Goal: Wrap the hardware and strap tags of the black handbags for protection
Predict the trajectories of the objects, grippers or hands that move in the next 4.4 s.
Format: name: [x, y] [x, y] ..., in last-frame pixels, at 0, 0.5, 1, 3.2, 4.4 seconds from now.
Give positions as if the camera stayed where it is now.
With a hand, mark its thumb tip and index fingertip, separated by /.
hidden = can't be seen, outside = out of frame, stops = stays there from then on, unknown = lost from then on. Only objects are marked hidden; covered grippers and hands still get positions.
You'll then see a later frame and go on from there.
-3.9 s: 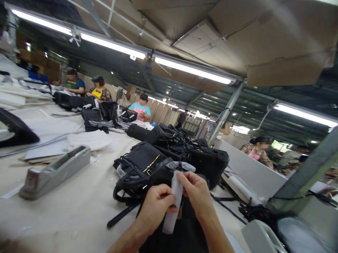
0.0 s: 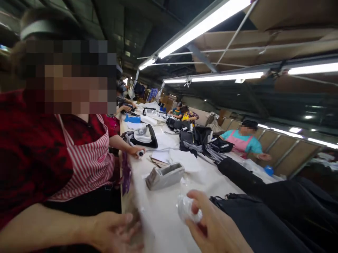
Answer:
clear plastic roll: [189, 209] [167, 202] hidden hidden hidden
left hand: [140, 193]/[142, 186] [167, 206]/[168, 200] outside outside outside
right hand: [192, 221]/[185, 201] [173, 209]/[167, 194] unknown

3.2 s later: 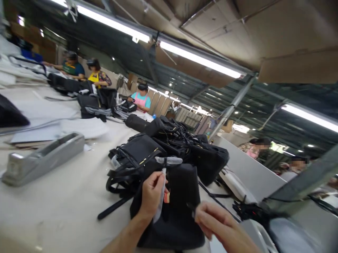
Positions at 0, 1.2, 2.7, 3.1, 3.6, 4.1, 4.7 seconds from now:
white protective wrap sleeve: [160, 197] [153, 202] [153, 198] [153, 198] [157, 187] [155, 196] [155, 199]
left hand: [166, 175]/[167, 180] [163, 176]/[165, 181] [160, 173]/[159, 177] [160, 173]/[158, 170] [159, 178]/[161, 169] [155, 175]/[161, 167] [155, 171]/[160, 175]
right hand: [189, 204]/[192, 218] [163, 170]/[166, 184] [162, 173]/[161, 175] [157, 171]/[158, 177] [160, 172]/[159, 177] [160, 171]/[161, 178] [159, 173]/[159, 180]

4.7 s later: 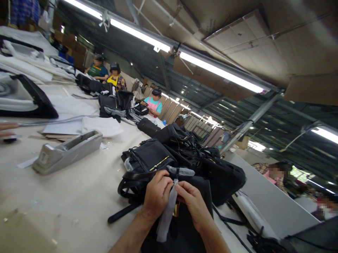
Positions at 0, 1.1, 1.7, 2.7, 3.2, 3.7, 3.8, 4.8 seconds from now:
black handbag with wrapped handle: [180, 218] [180, 218] [180, 218] [178, 129] [177, 110] [161, 118] stops
white protective wrap sleeve: [168, 212] [172, 211] [168, 205] [188, 112] [195, 80] hidden hidden hidden
black handbag with gold buckle: [148, 160] [148, 160] [148, 160] [148, 160] [148, 160] [148, 160] [156, 173] [172, 215]
left hand: [169, 182]/[174, 186] [172, 185]/[175, 190] [175, 192]/[169, 197] unknown
right hand: [175, 184]/[173, 191] [176, 179]/[175, 188] [198, 181]/[200, 175] unknown

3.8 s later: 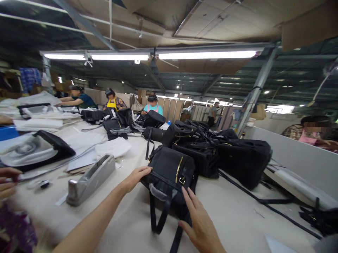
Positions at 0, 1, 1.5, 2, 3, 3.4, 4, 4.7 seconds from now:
black handbag with gold buckle: [170, 177] [191, 216] [187, 218] [182, 215] [195, 220] [192, 219] [191, 219] [194, 225]
left hand: [151, 170]/[154, 170] [162, 180]/[168, 171] [186, 216]/[181, 203] [183, 212]/[173, 208] [190, 212]/[181, 208] [195, 204]/[183, 202] [194, 209]/[183, 203] [194, 214]/[184, 205]
right hand: [186, 222]/[182, 192] [210, 174]/[209, 171] [211, 181]/[212, 167] unknown

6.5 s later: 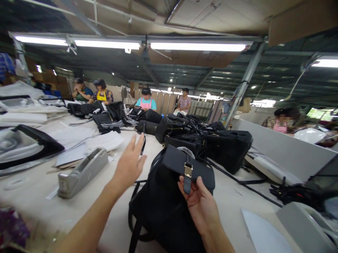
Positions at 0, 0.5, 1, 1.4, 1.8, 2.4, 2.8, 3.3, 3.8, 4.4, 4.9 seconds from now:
black handbag with gold buckle: [170, 197] [174, 197] [176, 200] [174, 203] [176, 206] [174, 209] [171, 203] [175, 207] [182, 211] [175, 201] [171, 199]
left hand: [144, 155]/[144, 137] [150, 191]/[152, 168] [147, 189]/[149, 171] [146, 190]/[147, 175] [154, 198]/[162, 191] [177, 199]/[180, 206] [203, 236]/[209, 244] [186, 172]/[187, 178] [182, 170]/[175, 185] [220, 192]/[222, 198] [218, 187]/[221, 194]
right hand: [196, 174]/[190, 174] [186, 170]/[186, 165] [186, 178]/[184, 168] [182, 176]/[182, 167] [180, 177]/[180, 183] [177, 177]/[182, 182] [176, 173]/[176, 172] [214, 175]/[206, 176] [214, 194]/[209, 196] [228, 197]/[232, 201] [234, 197]/[231, 194]

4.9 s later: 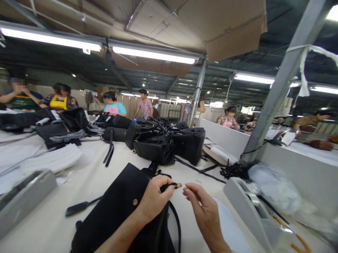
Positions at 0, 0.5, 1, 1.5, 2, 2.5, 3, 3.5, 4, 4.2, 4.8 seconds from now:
black handbag with gold buckle: [127, 213] [124, 212] [124, 210] [142, 190] [139, 199] [141, 197] [141, 187] [144, 176] [146, 167] [140, 173] [126, 192]
black strap tag: hidden hidden hidden hidden hidden hidden hidden hidden [206, 164] [199, 160] [126, 178]
left hand: [172, 186]/[175, 191] [169, 186]/[173, 191] [171, 222]/[179, 229] [154, 210]/[166, 192] [142, 140]/[142, 132] [144, 144]/[145, 146] [144, 148]/[143, 151] unknown
right hand: [185, 190]/[183, 189] [183, 184]/[181, 197] [164, 175]/[157, 181] [162, 158]/[159, 157] [158, 160]/[154, 163] [155, 191]/[147, 181] [173, 225]/[168, 215] [213, 169]/[217, 168] [204, 161]/[205, 162] [200, 158]/[200, 157] [114, 179]/[124, 181]

